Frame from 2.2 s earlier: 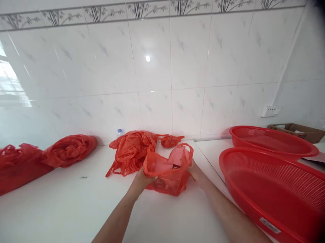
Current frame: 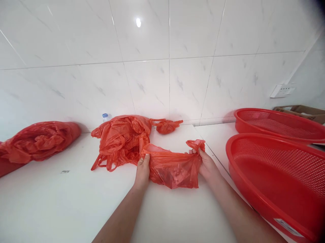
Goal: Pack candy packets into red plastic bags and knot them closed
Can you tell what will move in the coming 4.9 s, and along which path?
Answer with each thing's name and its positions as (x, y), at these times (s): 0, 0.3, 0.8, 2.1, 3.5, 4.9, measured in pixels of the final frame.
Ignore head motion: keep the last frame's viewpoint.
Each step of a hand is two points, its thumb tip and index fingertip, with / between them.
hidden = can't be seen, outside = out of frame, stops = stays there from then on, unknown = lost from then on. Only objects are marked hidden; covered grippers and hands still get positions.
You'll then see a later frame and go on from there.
red plastic bag with candy packets: (174, 169) (173, 179) (166, 179) (173, 176) (176, 179) (177, 177)
left hand: (150, 153)/(153, 155) (155, 156)/(159, 158) (157, 153)/(157, 155) (167, 160)/(171, 160) (170, 166)/(172, 166) (164, 169)/(169, 170)
right hand: (197, 147)/(199, 155) (198, 145)/(190, 159) (167, 156)/(161, 158) (174, 149)/(174, 154) (177, 160)/(173, 157) (177, 159)/(172, 154)

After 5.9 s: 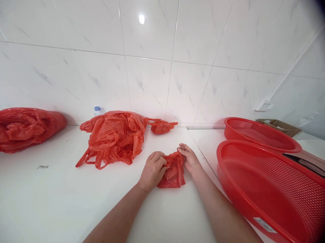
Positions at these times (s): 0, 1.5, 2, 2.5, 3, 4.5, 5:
red plastic bag with candy packets: (173, 171) (175, 159) (173, 159) (173, 160) (175, 159) (177, 143) (164, 178)
left hand: (165, 164)/(166, 167) (147, 156)/(149, 157) (153, 159)/(152, 153) (150, 164)/(156, 167) (152, 164)/(156, 162) (153, 160)/(153, 152) (162, 190)/(165, 167)
right hand: (179, 150)/(180, 146) (195, 149)/(194, 146) (190, 146)/(190, 145) (185, 150)/(184, 152) (188, 148)/(186, 148) (182, 148)/(183, 146) (177, 154)/(173, 152)

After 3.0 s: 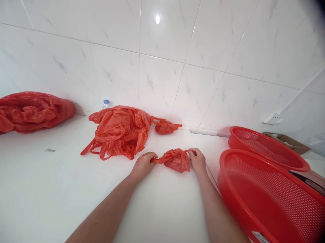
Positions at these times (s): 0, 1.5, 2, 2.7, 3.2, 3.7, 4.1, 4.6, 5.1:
red plastic bag with candy packets: (176, 161) (180, 145) (163, 178) (23, 174) (16, 176) stops
left hand: (153, 162)/(157, 161) (155, 159)/(155, 150) (160, 189)/(166, 167) (37, 168)/(14, 161) (115, 141)/(112, 125) (120, 133)/(122, 133) (125, 129)/(118, 114) (123, 130)/(121, 110) (129, 133)/(128, 118)
right hand: (190, 151)/(188, 151) (184, 151)/(185, 149) (179, 155)/(175, 153) (170, 160)/(167, 160) (172, 158)/(169, 159) (166, 159)/(162, 154) (151, 157)/(152, 146) (133, 141)/(134, 129) (138, 141)/(138, 128)

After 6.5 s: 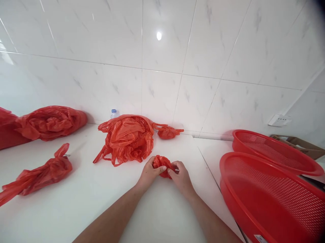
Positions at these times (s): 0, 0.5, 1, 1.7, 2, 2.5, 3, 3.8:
empty red plastic bag: (164, 166) (167, 160) (166, 161) (168, 161) (172, 160) (175, 158) (173, 169) (174, 185)
left hand: (166, 166)/(162, 162) (154, 157)/(154, 155) (150, 155)/(152, 160) (153, 156)/(154, 161) (156, 159)/(158, 159) (153, 164)/(156, 153) (165, 169)/(168, 160) (162, 173)/(170, 161)
right hand: (170, 168)/(171, 167) (193, 160)/(194, 158) (193, 158)/(194, 159) (177, 164)/(174, 160) (180, 162)/(178, 160) (191, 157)/(190, 154) (170, 169)/(171, 164) (187, 162)/(190, 161)

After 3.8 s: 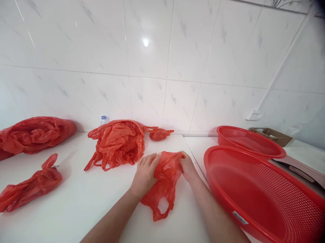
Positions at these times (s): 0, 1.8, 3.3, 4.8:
empty red plastic bag: (165, 181) (160, 175) (161, 176) hidden
red plastic basket with white label: (260, 190) (260, 190) (260, 190) (195, 139)
right hand: (176, 159)/(178, 158) (177, 182)/(169, 171) (180, 188)/(175, 179) (205, 146)/(205, 142)

